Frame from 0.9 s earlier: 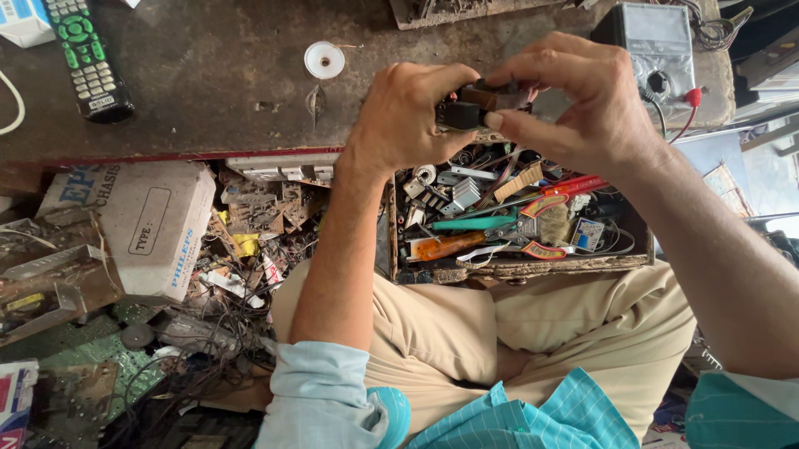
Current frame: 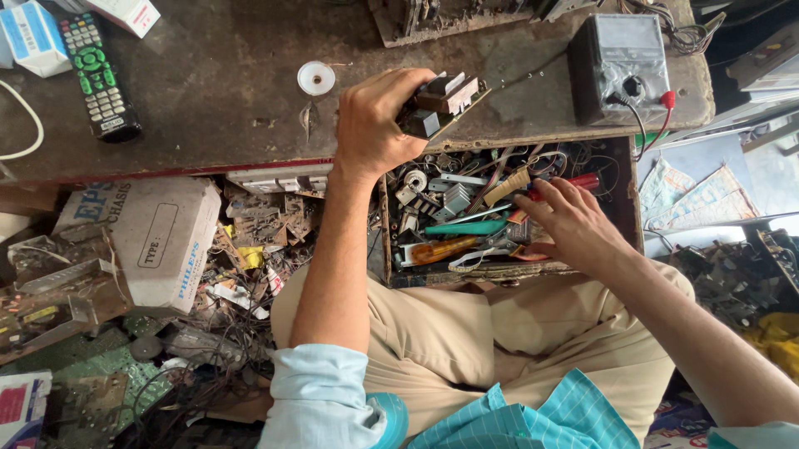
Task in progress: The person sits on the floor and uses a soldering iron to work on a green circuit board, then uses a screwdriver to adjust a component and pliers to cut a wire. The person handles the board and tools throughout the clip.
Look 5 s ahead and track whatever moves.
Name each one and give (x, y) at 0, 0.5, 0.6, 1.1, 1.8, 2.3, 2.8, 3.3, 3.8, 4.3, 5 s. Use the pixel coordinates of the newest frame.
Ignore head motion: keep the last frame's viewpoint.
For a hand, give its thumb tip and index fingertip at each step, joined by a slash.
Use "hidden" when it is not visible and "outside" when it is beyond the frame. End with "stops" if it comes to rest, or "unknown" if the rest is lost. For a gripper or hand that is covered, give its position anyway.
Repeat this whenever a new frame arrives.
green circuit board: (439, 107) (443, 109) (445, 106) (441, 97) (445, 91) (440, 89) (434, 91) (432, 92) (442, 104) (441, 104) (400, 96)
red-handled wire cutter pliers: (522, 233) (561, 222) (571, 219) (683, 173) (528, 184) (530, 113) (527, 115) (524, 117) (532, 138) (557, 135) (500, 237)
left hand: (443, 100)/(433, 79) (447, 95)/(439, 87) (445, 96)/(438, 86) (444, 90)/(430, 75) (446, 89)/(430, 68) (449, 80)/(431, 63) (449, 87)/(428, 61) (446, 82)/(423, 56) (434, 92)/(440, 69) (447, 88)/(433, 67) (421, 82)/(410, 63)
right hand: (529, 251)/(521, 196) (529, 249)/(519, 237) (580, 242)/(578, 218) (653, 213)/(647, 107) (528, 233)/(545, 139) (537, 160)/(560, 79) (545, 166)/(551, 74) (539, 168)/(553, 79) (541, 188)/(562, 116) (566, 171)/(571, 122) (531, 244)/(577, 149)

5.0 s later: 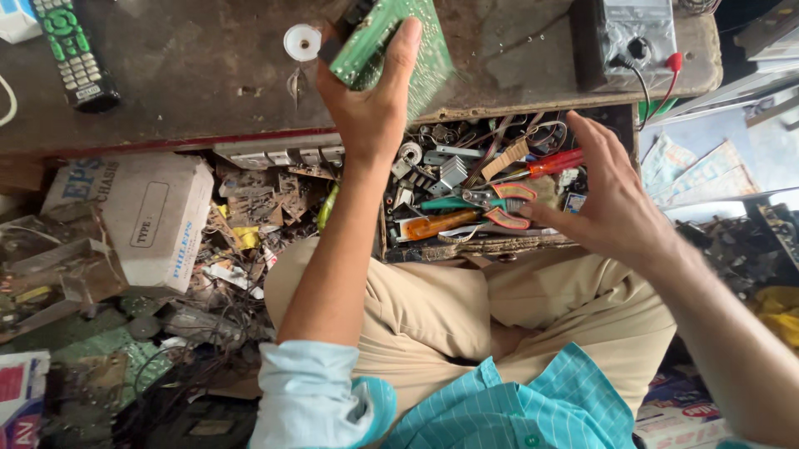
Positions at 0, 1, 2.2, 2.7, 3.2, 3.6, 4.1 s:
green circuit board: (390, 52) (586, 177) (619, 178) (597, 163) (593, 159) (544, 116) (704, 133)
left hand: (411, 36)/(400, 16) (612, 176)/(591, 154) (650, 234)/(629, 153) (582, 235)/(549, 108) (584, 224)/(544, 115) (457, 136)/(451, 139) (463, 187)/(452, 171)
right hand: (527, 212)/(576, 111) (538, 221)/(614, 107) (556, 230)/(631, 109) (540, 207)/(720, 67) (525, 208)/(698, 72) (500, 176)/(591, 45) (737, 145)/(731, 79)

